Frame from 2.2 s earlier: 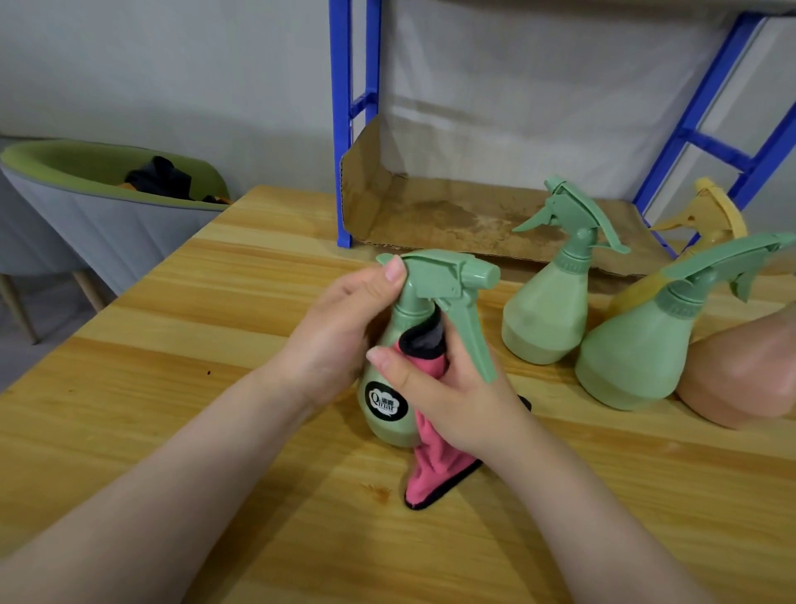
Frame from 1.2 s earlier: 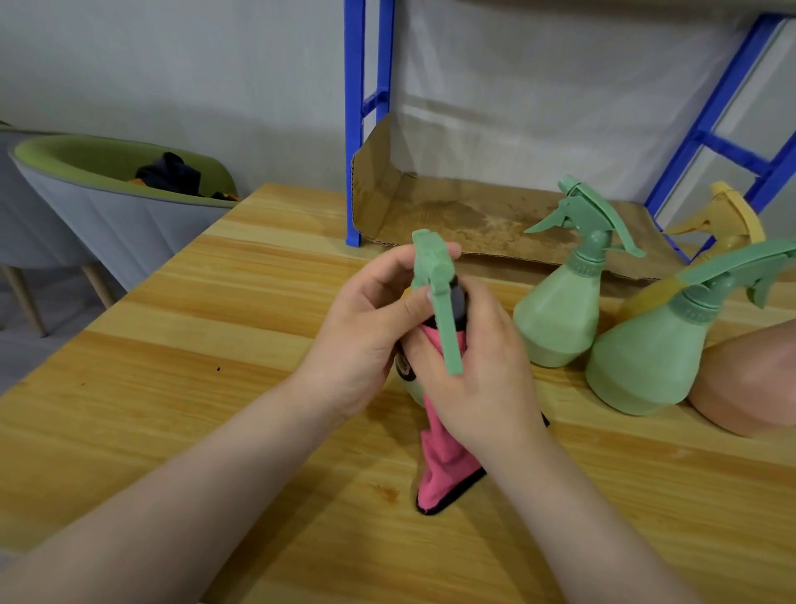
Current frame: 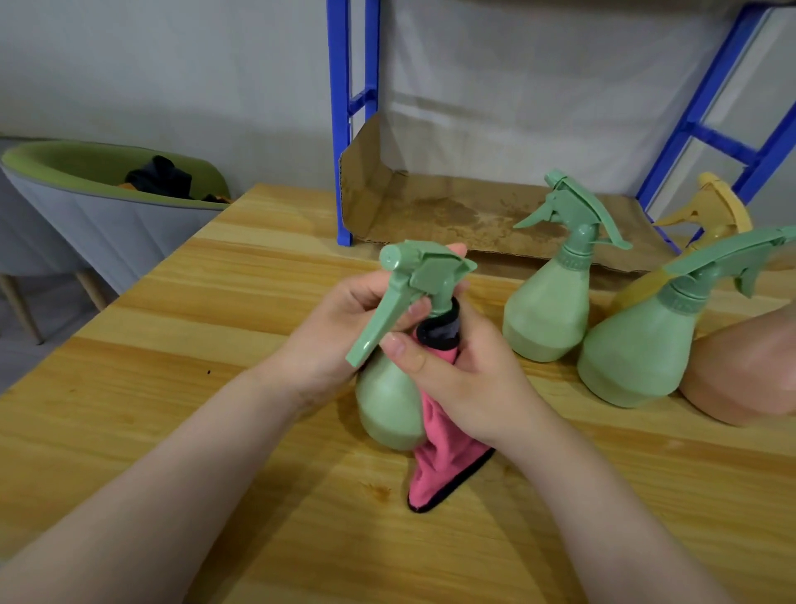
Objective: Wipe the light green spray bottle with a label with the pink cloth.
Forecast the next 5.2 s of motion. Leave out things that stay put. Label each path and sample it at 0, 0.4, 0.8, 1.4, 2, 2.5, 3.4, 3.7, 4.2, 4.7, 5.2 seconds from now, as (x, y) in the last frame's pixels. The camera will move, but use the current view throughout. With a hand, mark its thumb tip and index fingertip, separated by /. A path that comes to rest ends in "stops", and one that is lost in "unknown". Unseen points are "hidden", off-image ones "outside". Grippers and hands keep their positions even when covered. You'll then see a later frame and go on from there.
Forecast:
light green spray bottle with label: (400, 374) (400, 371) (391, 321) (405, 298) (396, 293) (378, 287) (371, 282) (379, 284) (387, 280) (363, 294) (393, 379)
pink cloth with black trim: (442, 436) (440, 436) (463, 394) (462, 398) (448, 420) (449, 422) (435, 426) (437, 407) (433, 403) (454, 390) (480, 386)
left hand: (438, 294)/(463, 281) (433, 300)/(454, 289) (402, 256)/(401, 237) (432, 297)/(418, 277) (408, 283)/(409, 268) (410, 282)/(396, 258) (402, 276)/(403, 251) (411, 272)/(413, 245) (387, 255)/(390, 237) (348, 218)/(361, 212) (436, 302)/(450, 302)
right hand: (379, 342)/(390, 303) (379, 329)/(391, 300) (523, 254)/(470, 263) (479, 256)/(445, 227) (434, 284)/(458, 307) (446, 281)/(455, 312) (409, 303)/(403, 316) (414, 295)/(386, 296) (402, 305)/(385, 319) (475, 263)/(449, 289) (551, 246)/(504, 265)

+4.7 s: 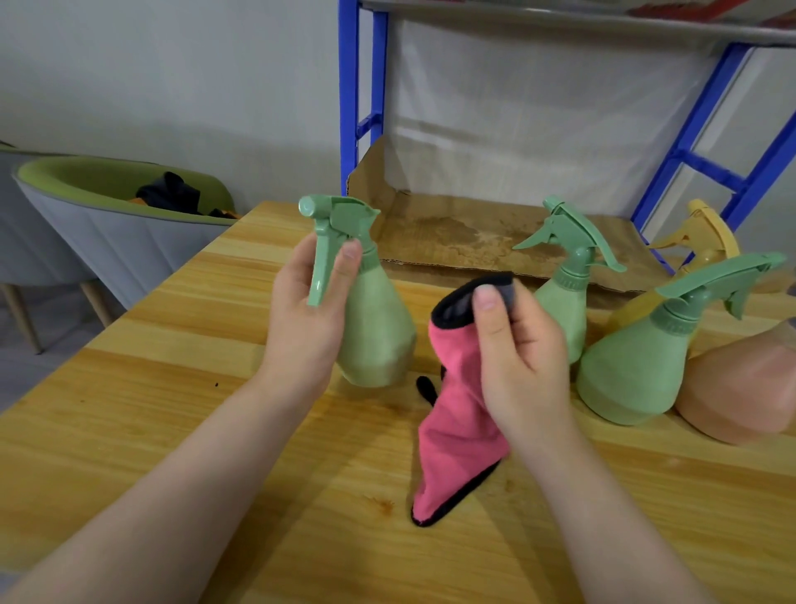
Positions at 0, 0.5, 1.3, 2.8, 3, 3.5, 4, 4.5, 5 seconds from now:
light green spray bottle with label: (371, 311) (402, 394) (421, 416) (394, 344) (409, 367) stops
pink cloth with black trim: (458, 405) (480, 401) (478, 441) (468, 391) (466, 387) (472, 376) (485, 384) (488, 390) (497, 374)
left hand: (359, 240)/(370, 234) (443, 321)/(454, 320) (461, 334)/(486, 329) (392, 287)/(396, 248) (333, 287)/(359, 248) (503, 323)/(540, 297) (560, 357)/(584, 367) (606, 385)/(643, 405) (589, 418)/(577, 391)
right hand: (478, 284)/(453, 308) (550, 270)/(505, 286) (496, 270)/(489, 327) (474, 340)/(476, 271) (483, 343)/(502, 304) (538, 367)/(548, 354) (583, 454)/(603, 390) (660, 423)/(725, 359) (669, 363)/(689, 363)

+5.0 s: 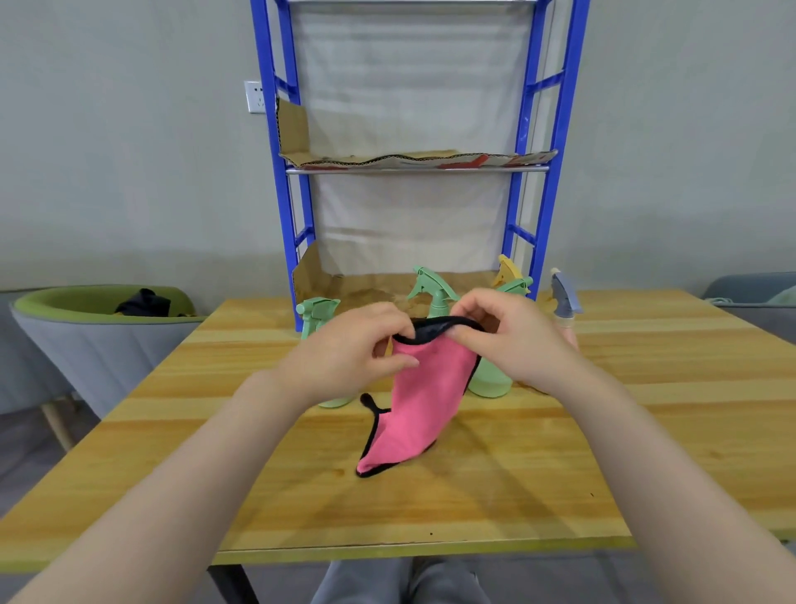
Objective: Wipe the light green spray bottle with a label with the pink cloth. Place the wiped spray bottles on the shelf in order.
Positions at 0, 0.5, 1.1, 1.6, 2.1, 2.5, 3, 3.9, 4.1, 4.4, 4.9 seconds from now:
light green spray bottle with label: (316, 324) (316, 324) (316, 324) (316, 324) (316, 324) (316, 324) (316, 324) (320, 303) (326, 281) (326, 271) (332, 264)
pink cloth with black trim: (423, 392) (435, 337) (424, 416) (424, 449) (505, 454) (584, 466) (578, 449) stops
left hand: (417, 361)/(409, 349) (390, 256)/(392, 249) (396, 346)/(405, 342) (405, 469)/(402, 469) (494, 474)/(489, 429) (566, 480)/(557, 436) (395, 438)/(394, 423) (312, 344)/(296, 312) (311, 342)/(298, 306) stops
right hand: (446, 329)/(448, 325) (452, 265)/(455, 267) (451, 360)/(455, 353) (447, 441)/(449, 449) (530, 457)/(506, 429) (621, 478)/(582, 444) (430, 394)/(420, 367) (316, 326)/(344, 293) (323, 296)/(343, 277) (326, 283)/(344, 263) (328, 278)/(349, 258)

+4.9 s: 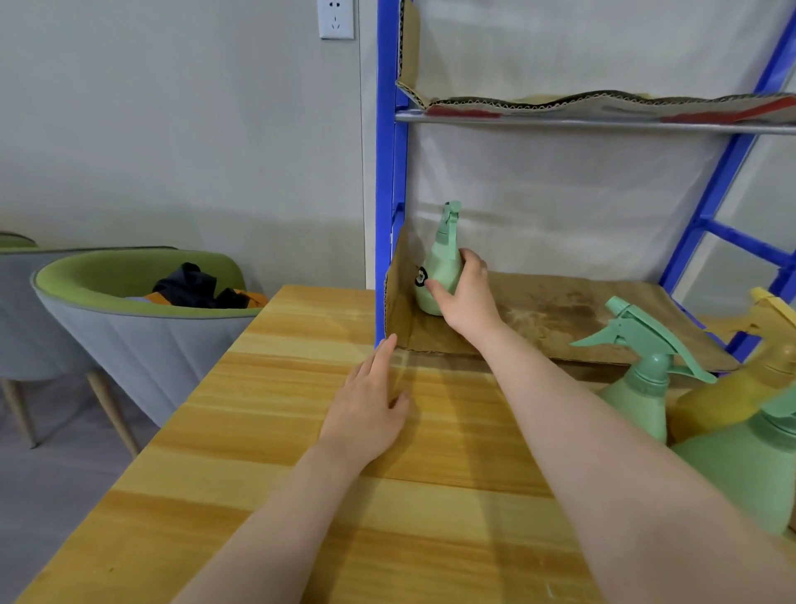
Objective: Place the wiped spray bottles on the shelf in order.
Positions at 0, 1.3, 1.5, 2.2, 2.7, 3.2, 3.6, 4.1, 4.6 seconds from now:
plain light green spray bottle: (639, 396) (614, 400) (606, 379) (589, 384) (559, 307) (545, 279) stops
left hand: (405, 388)/(390, 328) (414, 400)/(405, 341) (413, 401)/(403, 341) (415, 400)/(404, 340) (415, 399)/(402, 338) (415, 395)/(402, 334) (414, 394)/(401, 334) (412, 398)/(402, 338) (413, 404)/(404, 344)
right hand: (426, 282)/(456, 254) (588, 438)/(665, 380) (565, 401)/(647, 355) (558, 399)/(616, 349) (537, 316)/(570, 277) (533, 293)/(552, 255) (536, 288)/(553, 249) (539, 301)/(563, 272) (644, 451)/(639, 404)

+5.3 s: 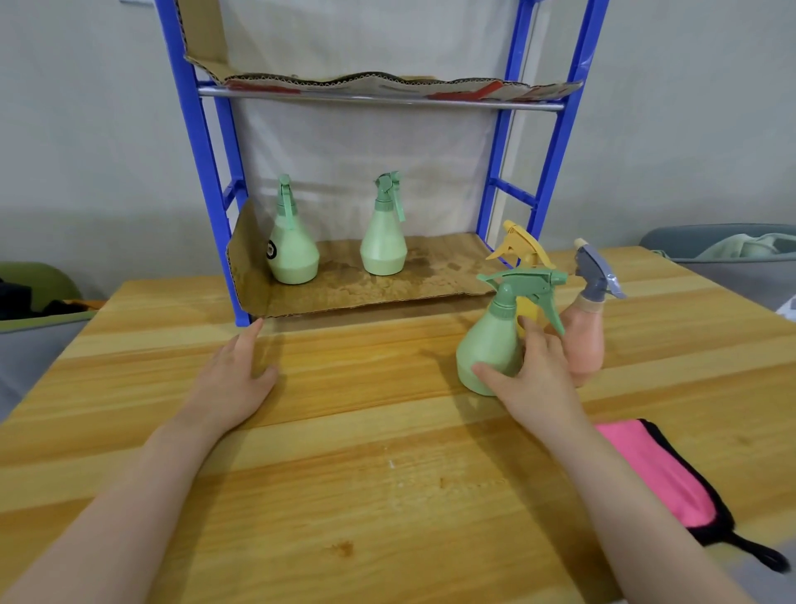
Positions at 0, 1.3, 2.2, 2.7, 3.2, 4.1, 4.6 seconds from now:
plain light green spray bottle: (493, 342) (445, 236) (452, 226) (454, 233) stops
yellow spray bottle: (527, 296) (527, 296) (527, 296) (527, 296) (505, 300) (477, 306) (452, 293)
left hand: (276, 365)/(259, 316) (273, 358)/(257, 306) (274, 354)/(256, 302) (274, 354)/(256, 303) (272, 363)/(259, 312) (272, 364)/(259, 313) (269, 338)/(239, 282)
right hand: (474, 368)/(523, 316) (419, 252)/(467, 236) (430, 244)/(472, 230) (429, 260)/(472, 240) (485, 332)/(511, 291) (462, 315)/(491, 273) (422, 313)/(464, 267)

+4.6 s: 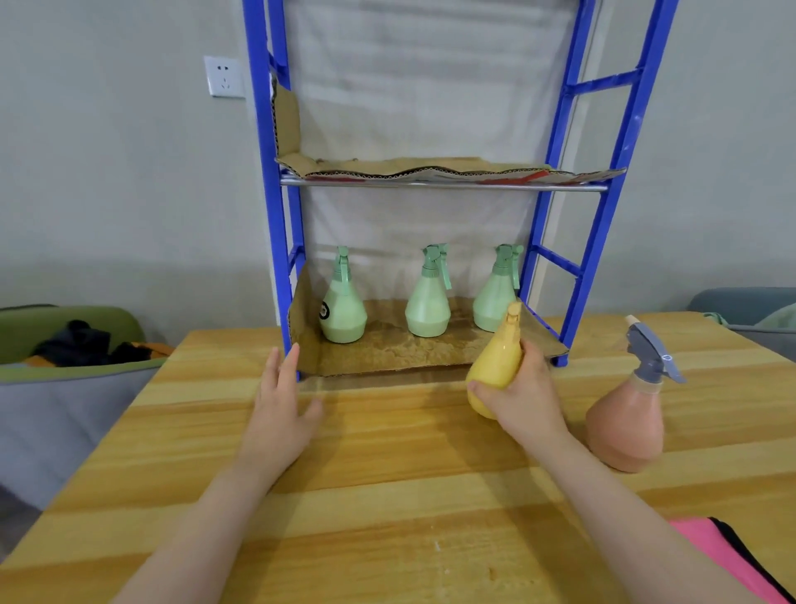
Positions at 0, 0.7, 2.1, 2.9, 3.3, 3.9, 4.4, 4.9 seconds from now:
yellow spray bottle: (498, 364) (407, 97) (333, 122) stops
pink spray bottle with gray nozzle: (628, 417) (628, 417) (628, 417) (628, 417) (622, 410) (600, 402) (576, 386) (561, 126)
left hand: (319, 398)/(296, 343) (295, 325)/(291, 278) (304, 328)/(290, 279) (375, 407)/(369, 361) (374, 406)/(368, 360) (374, 407)/(369, 360) (375, 407)/(365, 359) (397, 349)/(389, 300)
right hand: (468, 382)/(510, 337) (369, 102)/(422, 58) (344, 119)/(380, 79) (617, 364)/(681, 342) (599, 392)/(612, 373) (565, 408)/(613, 368) (545, 405)/(573, 359) (513, 161)/(565, 107)

